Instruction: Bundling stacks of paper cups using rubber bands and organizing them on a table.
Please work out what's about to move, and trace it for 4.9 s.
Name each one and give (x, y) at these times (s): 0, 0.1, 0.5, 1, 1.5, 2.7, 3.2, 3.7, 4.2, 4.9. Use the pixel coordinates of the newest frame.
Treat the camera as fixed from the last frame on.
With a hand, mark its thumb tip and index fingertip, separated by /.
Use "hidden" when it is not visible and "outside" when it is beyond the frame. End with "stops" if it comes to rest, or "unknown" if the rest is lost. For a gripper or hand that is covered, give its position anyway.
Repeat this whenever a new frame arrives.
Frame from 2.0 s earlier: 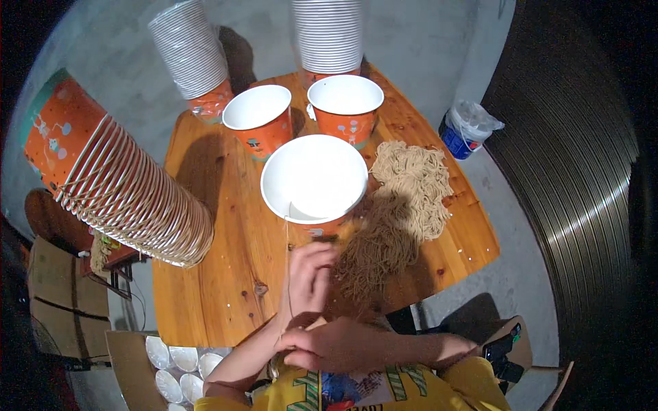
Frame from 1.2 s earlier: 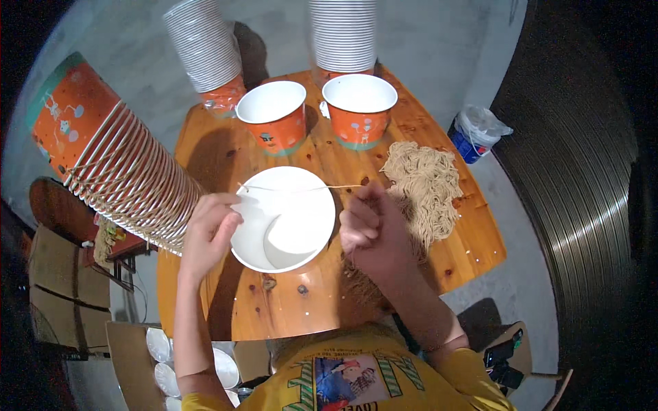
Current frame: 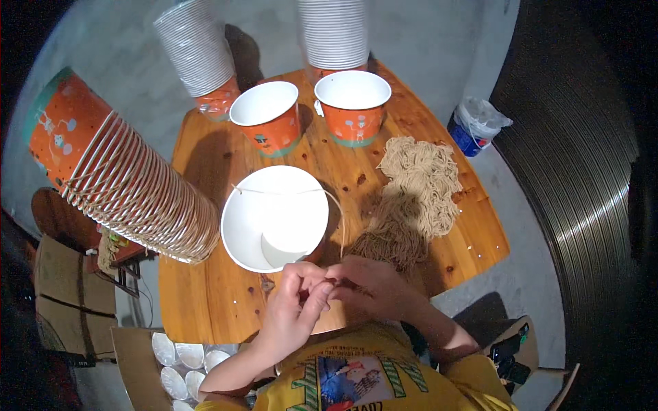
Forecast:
orange paper bucket with white interior: (276, 219) (276, 219) (273, 213) (269, 214) (278, 207) (289, 200) stops
length of tan twine: (331, 196) (331, 197) (318, 180) (298, 172) (305, 168) (322, 170) (325, 171) (328, 171) (327, 173) (324, 175)
left hand: (324, 284)/(319, 276) (316, 279)/(307, 269) (276, 252)/(281, 237) (257, 245)/(261, 227) (270, 247)/(271, 231) (296, 231)/(292, 225) (297, 234)/(293, 229) (296, 231)/(300, 203) (304, 236)/(299, 227) (295, 231)/(291, 217)
right hand: (334, 293)/(330, 275) (338, 283)/(337, 271) (333, 239)/(330, 237) (308, 244)/(306, 240) (299, 254)/(295, 249) (309, 230)/(311, 228) (312, 231)/(315, 229) (322, 226)/(325, 226) stops

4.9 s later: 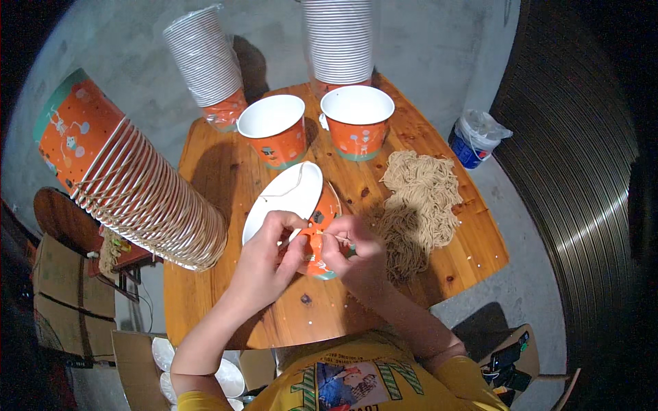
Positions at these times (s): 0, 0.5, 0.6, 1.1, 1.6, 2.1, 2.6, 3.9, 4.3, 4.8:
orange paper bucket with white interior: (301, 211) (299, 213) (299, 213) (300, 213) (291, 211) (285, 214) (302, 213) stops
length of tan twine: (333, 188) (334, 189) (334, 190) (338, 192) (292, 185) (287, 189) (319, 193) (333, 205) (300, 208) (302, 210)
left hand: (305, 241)/(301, 228) (306, 246)/(307, 226) (308, 248)/(309, 228) (311, 249)/(311, 230) (317, 238)/(321, 236) (320, 234)/(313, 237) (326, 223)/(326, 221) (342, 235)/(344, 243) (343, 236)/(345, 240) (339, 241)/(343, 234)
right hand: (325, 238)/(329, 235) (327, 238)/(330, 234) (327, 237)/(331, 235) (327, 238)/(333, 236) (326, 246)/(332, 242) (331, 244)/(337, 238) (341, 237)/(343, 238) (357, 237)/(361, 225) (345, 253)/(351, 250) (352, 245)/(355, 241)

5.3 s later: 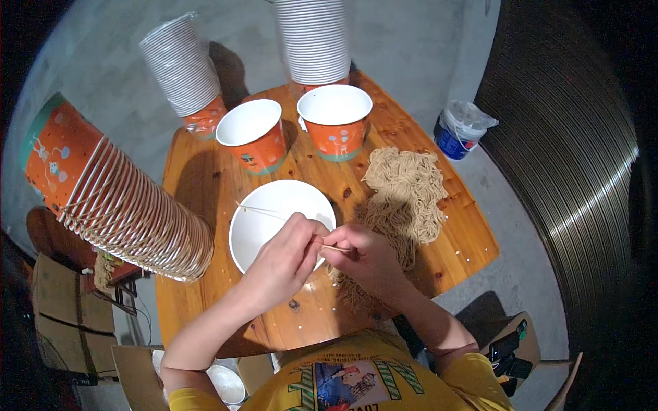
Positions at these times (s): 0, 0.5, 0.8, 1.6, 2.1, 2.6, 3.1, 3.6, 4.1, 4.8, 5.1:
length of tan twine: (281, 217) (281, 215) (282, 213) (286, 219) (315, 232) (319, 233) (321, 238) (321, 238) (316, 233) (321, 238) (321, 240)
left hand: (318, 244)/(318, 236) (320, 246)/(321, 230) (321, 254)/(320, 236) (316, 250)/(311, 247) (317, 248)/(311, 244) (320, 248)/(312, 232) (317, 248)/(310, 229) (319, 245)/(311, 228) (321, 244)/(308, 226) stops
right hand: (326, 252)/(329, 247) (327, 247)/(330, 247) (327, 247)/(330, 247) (325, 255)/(337, 242) (328, 251)/(337, 244) (329, 251)/(339, 239) (330, 249)/(335, 237) (334, 248)/(333, 241) (337, 249)/(338, 244) (334, 239)/(333, 246) (331, 250)/(334, 246)

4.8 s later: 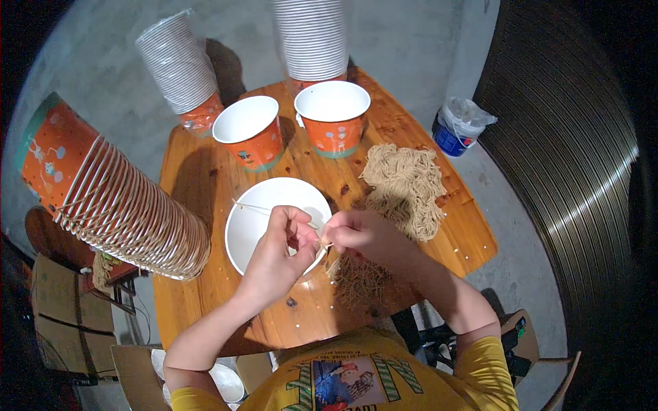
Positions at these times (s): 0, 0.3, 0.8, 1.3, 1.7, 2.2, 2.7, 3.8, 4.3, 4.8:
length of tan twine: (319, 236) (319, 237) (323, 241) (323, 241) (325, 242) (325, 252) (324, 253) (327, 248) (324, 248) (323, 246)
left hand: (315, 244)/(305, 222) (316, 244)/(303, 223) (316, 245)/(305, 224) (319, 247)/(311, 222) (318, 254)/(317, 236) (311, 251)/(312, 247) (313, 247)/(310, 246) (316, 244)/(315, 247) (310, 234)/(312, 240) (312, 234)/(317, 242)
right hand: (331, 237)/(330, 244) (329, 248)/(331, 244) (332, 234)/(332, 241) (333, 238)/(335, 239) (334, 237)/(337, 243) (335, 255)/(336, 258) (334, 268)/(337, 263) (339, 244)/(337, 255) (337, 247)/(336, 256) (334, 242)/(334, 248)

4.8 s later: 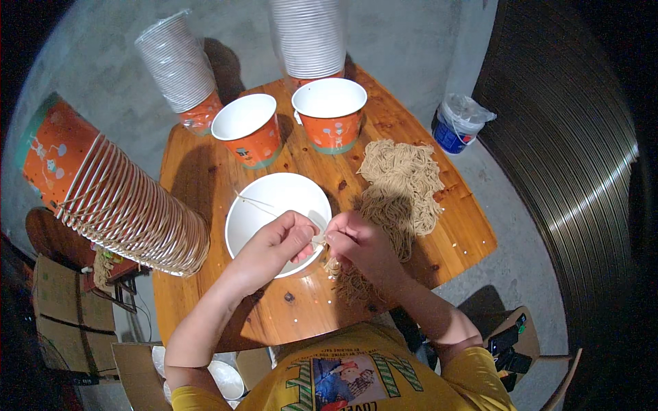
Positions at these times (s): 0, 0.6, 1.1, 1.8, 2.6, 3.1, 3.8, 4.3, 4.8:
left hand: (309, 227)/(314, 236) (314, 248)/(307, 228) (319, 241)/(320, 224) (319, 242)/(318, 223) (315, 242)/(311, 237) (315, 238)/(316, 239) (312, 249)/(314, 231) (312, 246)/(311, 233) (307, 242)/(304, 236)
right hand: (331, 235)/(331, 242) (329, 229)/(329, 235) (333, 228)/(333, 226) (333, 239)/(336, 237) (333, 237)/(335, 236) stops

